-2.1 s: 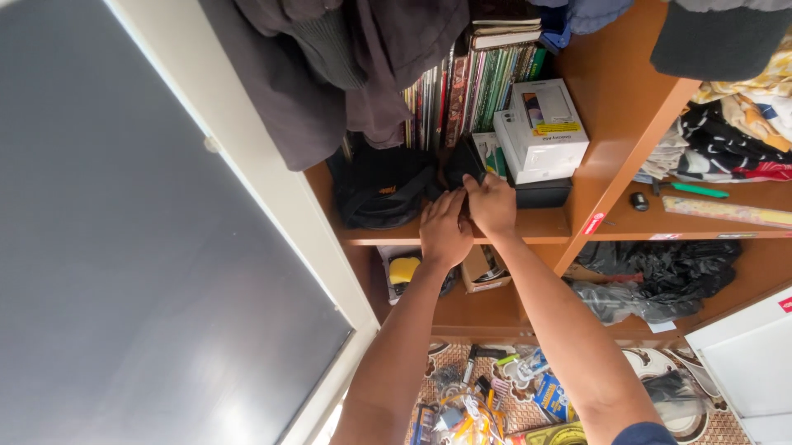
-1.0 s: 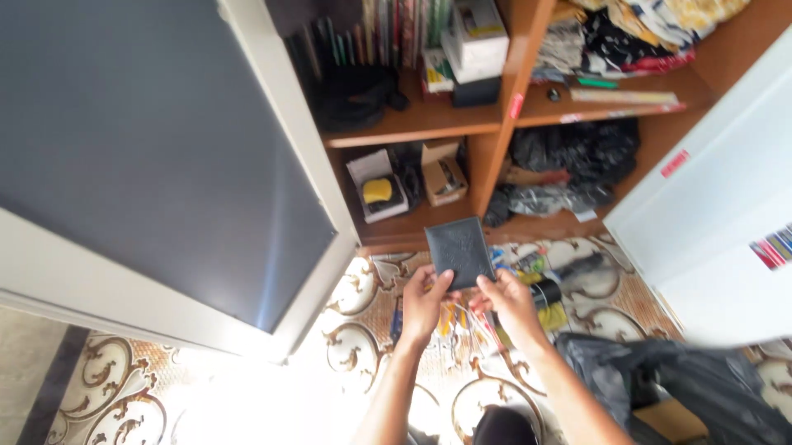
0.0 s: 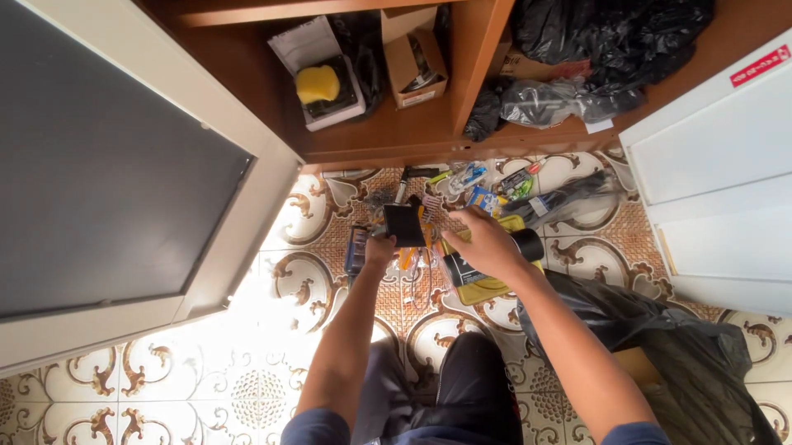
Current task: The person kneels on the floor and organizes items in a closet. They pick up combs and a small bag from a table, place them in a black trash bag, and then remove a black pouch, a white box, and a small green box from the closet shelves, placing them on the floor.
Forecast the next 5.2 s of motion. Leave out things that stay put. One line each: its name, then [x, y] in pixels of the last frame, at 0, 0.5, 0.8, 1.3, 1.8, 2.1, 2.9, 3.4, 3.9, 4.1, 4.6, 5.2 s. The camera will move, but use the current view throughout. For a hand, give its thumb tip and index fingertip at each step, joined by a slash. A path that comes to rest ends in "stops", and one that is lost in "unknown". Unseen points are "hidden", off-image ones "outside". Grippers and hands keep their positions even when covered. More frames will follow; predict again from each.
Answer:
stack of white and black phone boxes: outside outside outside outside outside outside outside outside [494, 139] [500, 264] outside outside
left hand: [395, 236]/[396, 236] [400, 153]/[390, 127] [390, 68]/[369, 13] outside outside outside outside outside [452, 205]/[412, 119] [465, 376]/[413, 238] outside outside
right hand: [446, 235]/[453, 216] [427, 175]/[442, 140] [398, 87]/[407, 28] outside outside outside outside outside [542, 186]/[495, 141] [567, 318]/[503, 238] outside outside

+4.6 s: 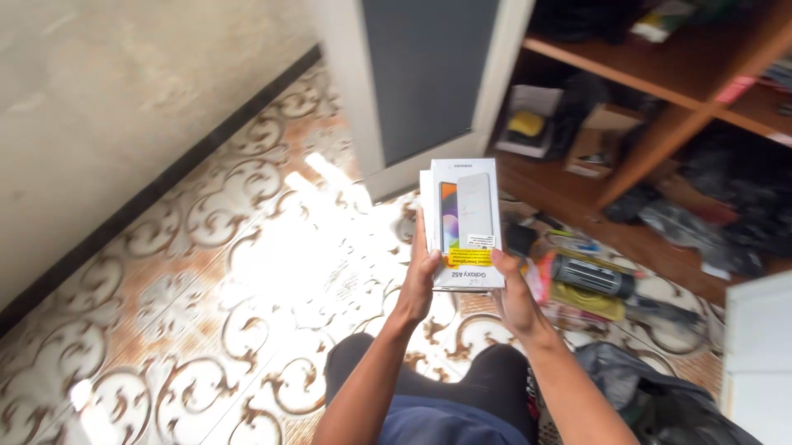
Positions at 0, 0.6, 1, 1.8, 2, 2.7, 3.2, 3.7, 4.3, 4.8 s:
stack of white and black phone boxes: [464, 222] [315, 247] [356, 240] [375, 256] [375, 252] [378, 246] stops
left hand: [437, 255]/[424, 203] [295, 265]/[291, 243] [340, 248]/[340, 231] [369, 258]/[365, 245] [370, 258]/[356, 244] [377, 229]/[360, 199] [462, 227]/[452, 183] [544, 221]/[545, 175] [614, 143]/[633, 92] [662, 69]/[667, 20]
right hand: [496, 253]/[463, 246] [335, 258]/[333, 240] [367, 254]/[373, 237] [386, 265]/[393, 254] [386, 259]/[396, 245] [395, 231]/[407, 201] [474, 233]/[505, 196] [564, 230]/[609, 194] [628, 133]/[667, 102] [655, 77]/[684, 60]

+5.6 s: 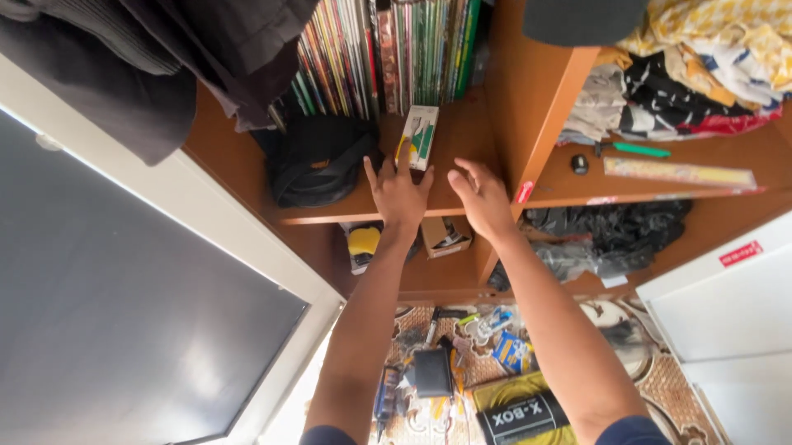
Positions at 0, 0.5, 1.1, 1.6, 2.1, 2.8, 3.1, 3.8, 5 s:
small green and white cable box: [417, 137] [426, 206] [374, 336] [377, 367] [399, 373] [393, 383] stops
black zippered pouch with strap: [319, 161] [319, 161] [319, 161] [319, 161] [319, 161] [319, 161] [319, 161] [319, 161] [356, 252]
left hand: [430, 169]/[405, 139] [435, 257]/[403, 225] [371, 382]/[349, 340] [377, 390]/[363, 365] [403, 396]/[384, 367] [392, 392]/[374, 359] [371, 364]/[351, 332] [338, 205]/[320, 157] [347, 294]/[351, 274]
right hand: [453, 175]/[458, 159] [438, 237]/[444, 218] [387, 368]/[393, 331] [387, 385]/[393, 364] [405, 401]/[416, 381] [390, 397]/[399, 364] [383, 374]/[392, 331] [354, 220]/[352, 170] [404, 275]/[382, 246]

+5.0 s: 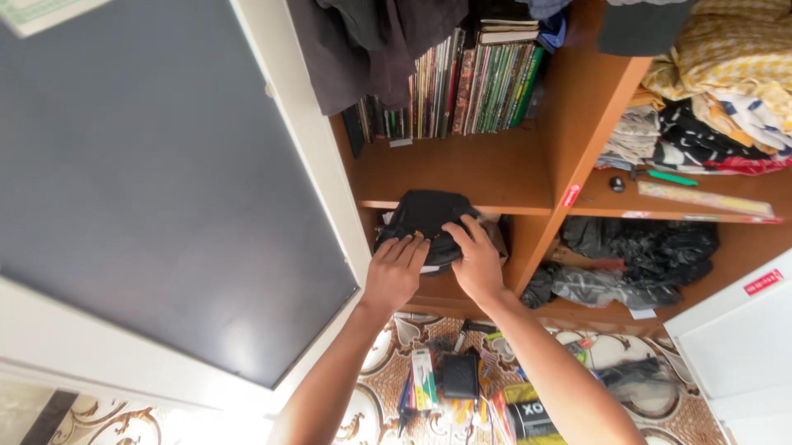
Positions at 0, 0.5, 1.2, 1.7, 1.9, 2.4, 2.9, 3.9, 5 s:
black zippered pouch with strap: [427, 226] [445, 370] outside outside outside outside outside outside outside
left hand: [416, 258]/[423, 240] [428, 418]/[410, 353] outside/[404, 434] outside outside outside outside outside outside
right hand: [459, 256]/[446, 227] [495, 380]/[487, 347] outside outside outside/[507, 430] outside outside outside outside

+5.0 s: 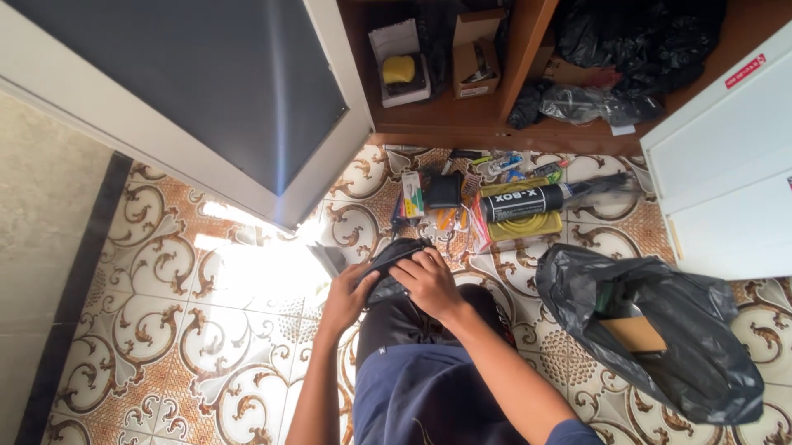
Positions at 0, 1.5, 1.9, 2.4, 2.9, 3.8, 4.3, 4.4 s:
black leather wallet: [443, 190] [441, 189] [462, 168] [440, 203] [450, 118] [429, 89] [420, 62] [420, 76]
black zippered pouch with strap: [394, 267] [395, 197] [405, 193] [397, 186] [405, 113] [386, 66] [416, 78] [415, 65]
left hand: [374, 274]/[374, 267] [378, 194]/[374, 186] [389, 187]/[387, 175] [400, 170]/[401, 161] [409, 84]/[414, 80] [396, 26]/[401, 4] [420, 27]/[426, 31] [421, 24]/[427, 26]
right hand: [406, 274]/[394, 269] [441, 197]/[451, 194] [462, 187]/[468, 184] [446, 202]/[447, 186] [474, 109]/[459, 90] [465, 93]/[444, 60] [416, 97]/[424, 45] [418, 118]/[428, 14]

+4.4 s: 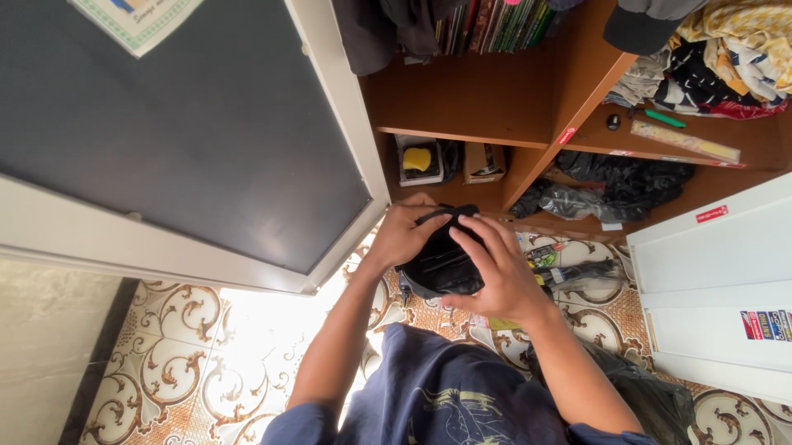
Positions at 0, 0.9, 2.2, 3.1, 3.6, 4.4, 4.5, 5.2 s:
black zippered pouch with strap: [439, 255] [449, 263] [442, 245] [452, 261] [446, 241] [454, 305] [456, 302] [465, 288]
left hand: [445, 218]/[449, 213] [447, 249]/[451, 246] [426, 222]/[429, 216] [442, 247]/[431, 255] [430, 230]/[421, 240] [440, 275]/[432, 260] [440, 274]/[436, 247] [439, 254]/[438, 248]
right hand: [441, 301]/[453, 236] [483, 260]/[497, 284] [469, 261]/[461, 251] [475, 266]/[464, 255] [443, 275]/[452, 255] [437, 277]/[435, 267] [441, 269]/[435, 259] [474, 245]/[471, 235]

